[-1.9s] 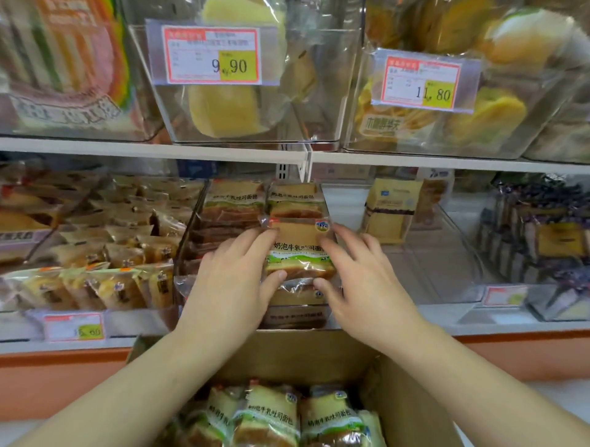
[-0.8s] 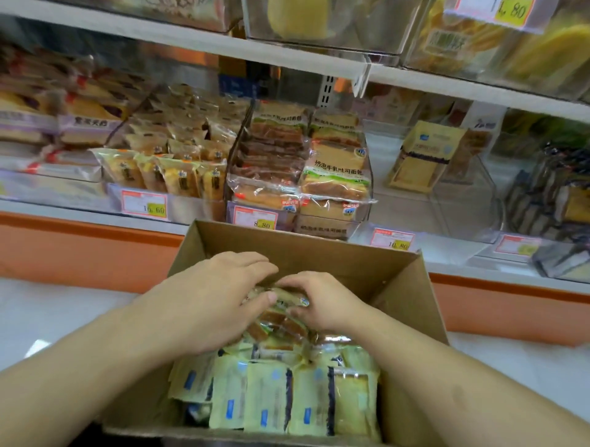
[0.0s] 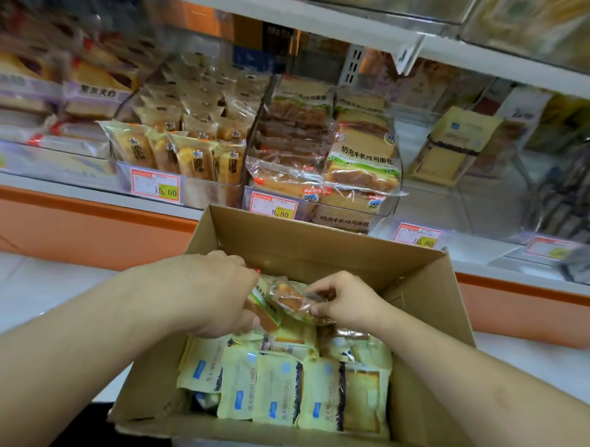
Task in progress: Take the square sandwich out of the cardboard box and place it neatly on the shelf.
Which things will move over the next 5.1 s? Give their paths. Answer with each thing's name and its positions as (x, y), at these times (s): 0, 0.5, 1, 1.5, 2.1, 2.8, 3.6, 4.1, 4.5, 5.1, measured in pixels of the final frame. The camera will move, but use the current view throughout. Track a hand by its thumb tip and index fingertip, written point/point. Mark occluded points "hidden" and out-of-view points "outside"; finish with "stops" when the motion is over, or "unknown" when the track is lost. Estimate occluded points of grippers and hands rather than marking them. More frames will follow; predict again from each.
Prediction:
square sandwich in clear green-striped wrapper: (297, 300) (316, 282) (332, 195) (298, 132) (293, 142) stops
square sandwich in clear green-striped wrapper: (263, 306) (263, 306) (263, 306) (263, 306) (263, 306) (261, 303) (268, 293) (299, 278) (349, 237) (335, 123)
left hand: (266, 318)/(259, 282) (303, 297)/(316, 259) (324, 255)/(330, 167) (275, 142)/(277, 103) (326, 192)/(322, 125) (253, 258)/(258, 204) (264, 250)/(269, 235) (286, 279)/(308, 251) (286, 243)/(341, 199) (318, 157)/(318, 93)
right hand: (313, 310)/(305, 309) (347, 279)/(328, 268) (365, 203)/(371, 169) (346, 163)/(361, 97) (336, 211)/(356, 141) (264, 314)/(260, 269) (276, 306)/(260, 290) (323, 296)/(302, 268) (374, 238)/(370, 207) (335, 170)/(378, 81)

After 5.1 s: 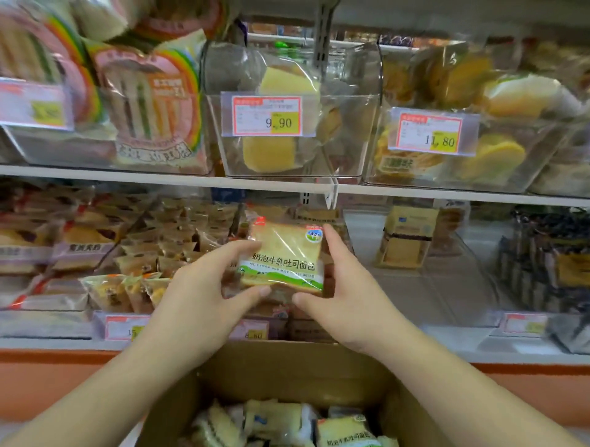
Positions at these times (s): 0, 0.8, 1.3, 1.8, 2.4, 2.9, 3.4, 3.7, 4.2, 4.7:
square sandwich in clear green-striped wrapper: (284, 255) (265, 212) stops
square sandwich in clear green-striped wrapper: (346, 433) (346, 433) (346, 433) (346, 433) outside (370, 425) (350, 369) (326, 333) (326, 248) (317, 219)
left hand: (270, 290)/(264, 237) (257, 221)/(263, 199) (277, 253)/(278, 224) (373, 436)/(377, 388) outside/(370, 437) (363, 430)/(383, 411) outside/(377, 390) (317, 367)/(305, 292) (316, 255)/(298, 218) (311, 218)/(298, 195)
right hand: (289, 296)/(312, 219) (268, 222)/(276, 198) (304, 261)/(316, 217) (476, 441)/(503, 370) outside/(453, 416) (448, 378)/(454, 379) (372, 384)/(371, 347) (354, 353)/(354, 297) (333, 282)/(346, 224) (322, 232)/(329, 205)

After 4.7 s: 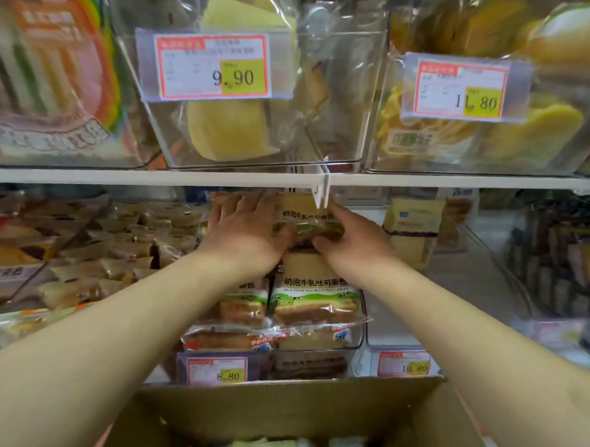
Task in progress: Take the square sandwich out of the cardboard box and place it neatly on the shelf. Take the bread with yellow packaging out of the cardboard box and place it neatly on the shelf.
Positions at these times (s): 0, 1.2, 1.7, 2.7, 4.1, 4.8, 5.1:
square sandwich in clear green-striped wrapper: outside outside outside outside (226, 264) (215, 268) (216, 268)
left hand: (296, 219)/(279, 190) outside/(199, 416) outside/(140, 425) outside/(216, 383) (230, 293)/(236, 254) (233, 369)/(238, 286) outside/(246, 442)
right hand: (311, 235)/(318, 201) outside/(258, 423) outside outside/(218, 436) (255, 332)/(252, 254) (280, 424)/(263, 370) outside

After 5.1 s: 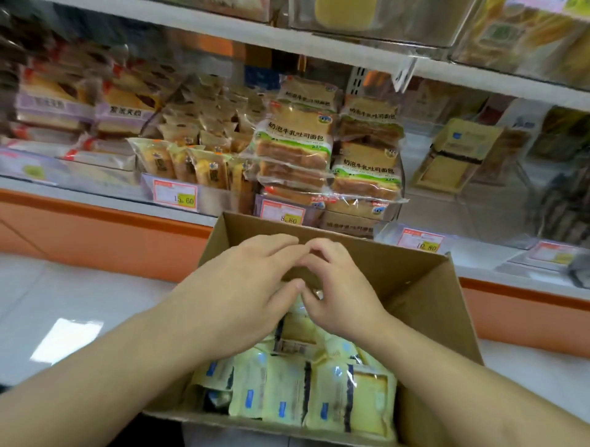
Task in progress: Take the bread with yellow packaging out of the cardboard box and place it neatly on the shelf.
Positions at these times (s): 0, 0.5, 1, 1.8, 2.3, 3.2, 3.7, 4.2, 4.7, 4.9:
bread in yellow packet with purple stripe: (297, 332) (281, 329) (300, 298) (402, 264) (427, 234) (466, 159) (415, 149) (421, 148) (412, 147) (411, 145)
left hand: (307, 274)/(317, 233) (280, 305)/(281, 283) (266, 302)/(289, 251) (359, 198)/(353, 216) (386, 234)/(399, 200) (416, 191)/(404, 183) (408, 192)/(399, 186) stops
right hand: (298, 284)/(294, 264) (308, 335)/(296, 333) (323, 294)/(323, 300) (402, 290)/(404, 255) (425, 257)/(433, 226) (467, 160)/(480, 144) (417, 154)/(427, 146) (434, 144)/(442, 132) (422, 146)/(440, 125) (420, 143)/(436, 117)

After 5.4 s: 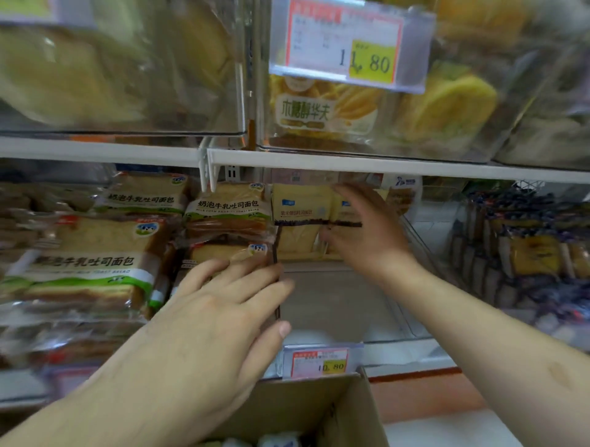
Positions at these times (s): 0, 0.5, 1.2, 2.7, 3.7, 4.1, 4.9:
brown cardboard box: (281, 415) (281, 415) outside (341, 408) stops
bread in yellow packet with purple stripe: hidden outside outside outside outside outside (431, 271)
left hand: (282, 324)/(287, 290) outside outside outside/(406, 437) outside outside/(525, 418) (395, 260)/(386, 246)
right hand: (322, 229)/(335, 183) outside/(367, 442) outside/(477, 423) outside (556, 423)/outside outside (417, 231)/(429, 222)

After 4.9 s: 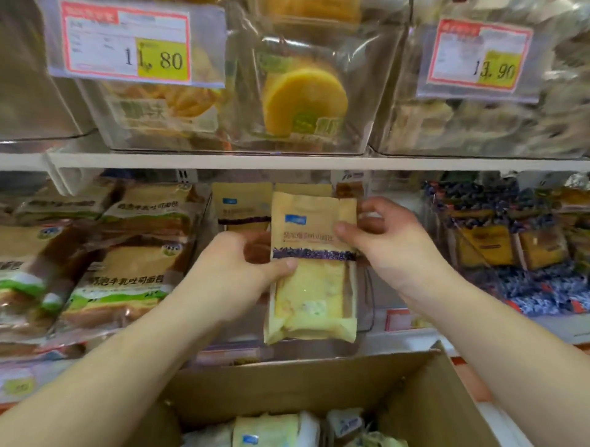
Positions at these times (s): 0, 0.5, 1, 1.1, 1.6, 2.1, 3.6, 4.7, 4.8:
bread in yellow packet with purple stripe: (313, 267) (250, 236) (238, 227) (239, 227) (238, 223) (239, 225) (245, 230) stops
left hand: (297, 257)/(294, 242) (228, 256)/(227, 192) (210, 268)/(218, 218) (212, 266)/(220, 218) (207, 265)/(218, 226) (212, 265)/(218, 221) outside/(265, 439) (254, 374)/(263, 357) (257, 358)/(264, 345)
right hand: (332, 226)/(343, 216) (262, 229)/(266, 215) (249, 216)/(248, 202) (245, 223)/(248, 198) (247, 236)/(253, 196) (254, 242)/(266, 190) outside outside/(321, 386) (340, 444)/(325, 385)

